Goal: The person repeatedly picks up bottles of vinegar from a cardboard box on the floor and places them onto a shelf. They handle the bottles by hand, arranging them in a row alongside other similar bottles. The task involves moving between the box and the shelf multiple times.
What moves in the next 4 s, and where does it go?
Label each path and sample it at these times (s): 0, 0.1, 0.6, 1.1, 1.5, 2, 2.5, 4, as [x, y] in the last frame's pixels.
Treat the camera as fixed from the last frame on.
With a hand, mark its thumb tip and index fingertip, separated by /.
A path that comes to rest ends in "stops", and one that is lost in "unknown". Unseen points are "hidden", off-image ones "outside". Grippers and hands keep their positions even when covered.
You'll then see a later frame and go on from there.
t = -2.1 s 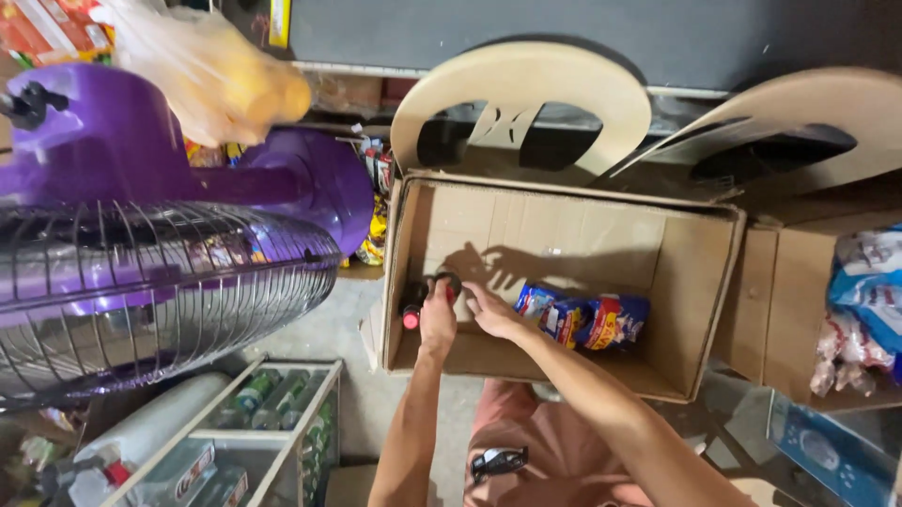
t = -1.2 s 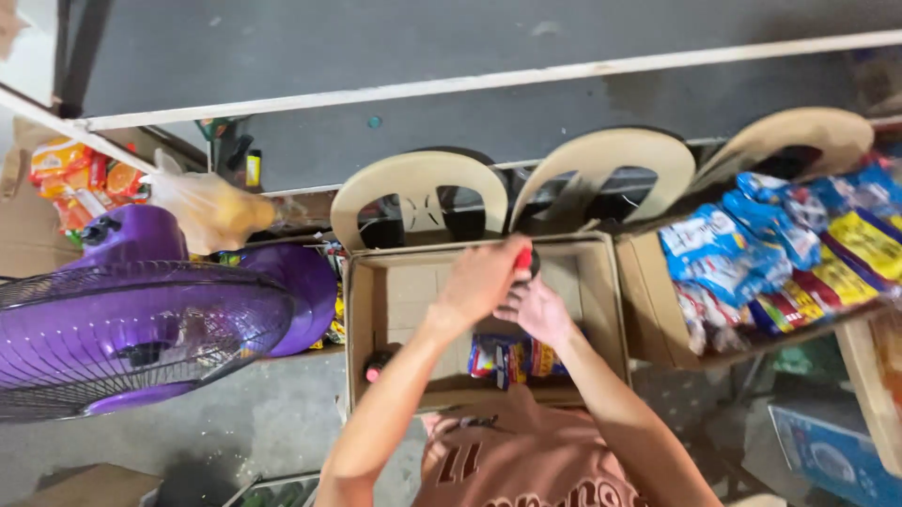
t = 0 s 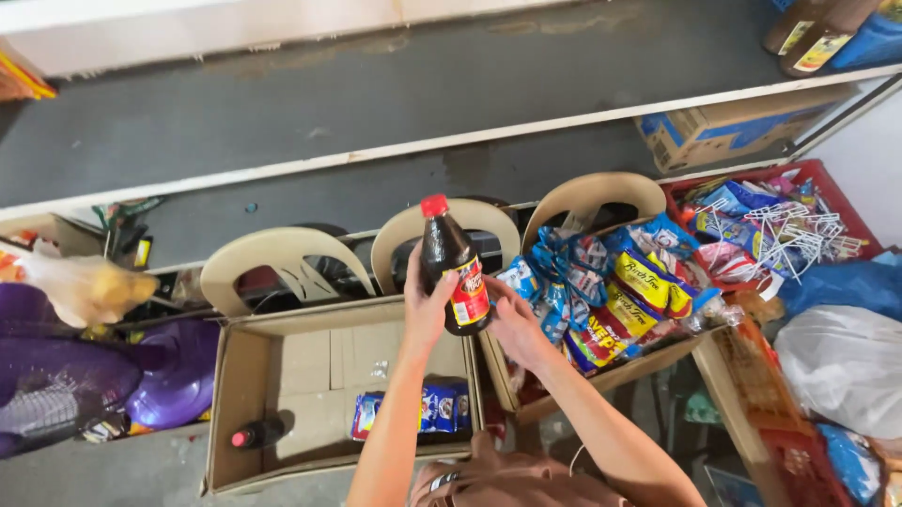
dark bottle with red cap and red label: [455, 270] [462, 278] [472, 277] [549, 214] [689, 129] outside outside outside
left hand: [455, 277]/[435, 242] [457, 276]/[440, 237] [452, 272]/[454, 237] [530, 231]/[511, 195] [676, 165]/[638, 120] [795, 29]/outside outside outside
right hand: [507, 301]/[480, 281] [504, 312]/[479, 284] [493, 321]/[484, 281] [556, 262]/[544, 225] [680, 193]/[667, 154] [795, 70]/[803, 19] outside outside

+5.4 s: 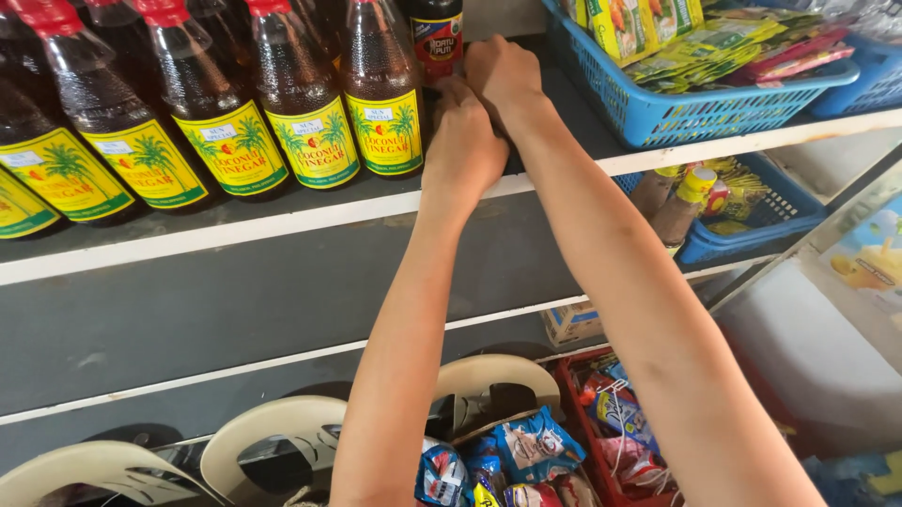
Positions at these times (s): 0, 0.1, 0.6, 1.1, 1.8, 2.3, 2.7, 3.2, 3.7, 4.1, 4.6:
dark bottle with red cap and red label: [435, 34] [437, 34] [424, 50] hidden hidden hidden hidden hidden hidden hidden hidden
left hand: [487, 131]/[448, 76] [485, 125]/[462, 67] [447, 372]/[462, 357] outside outside outside outside outside outside outside outside
right hand: [452, 79]/[480, 74] [472, 72]/[481, 68] [478, 357]/[463, 326] outside outside outside outside outside outside outside outside

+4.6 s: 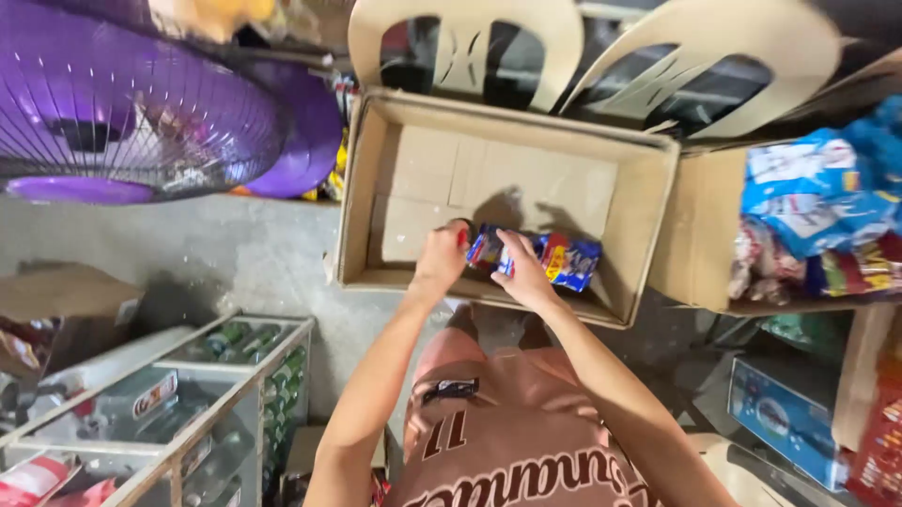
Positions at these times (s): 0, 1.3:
dark bottle with red cap and white-yellow label: [459, 235] [792, 259]
left hand: [462, 240]/[467, 228] [814, 239]/[798, 216]
right hand: [493, 274]/[499, 229] [807, 313]/[775, 262]

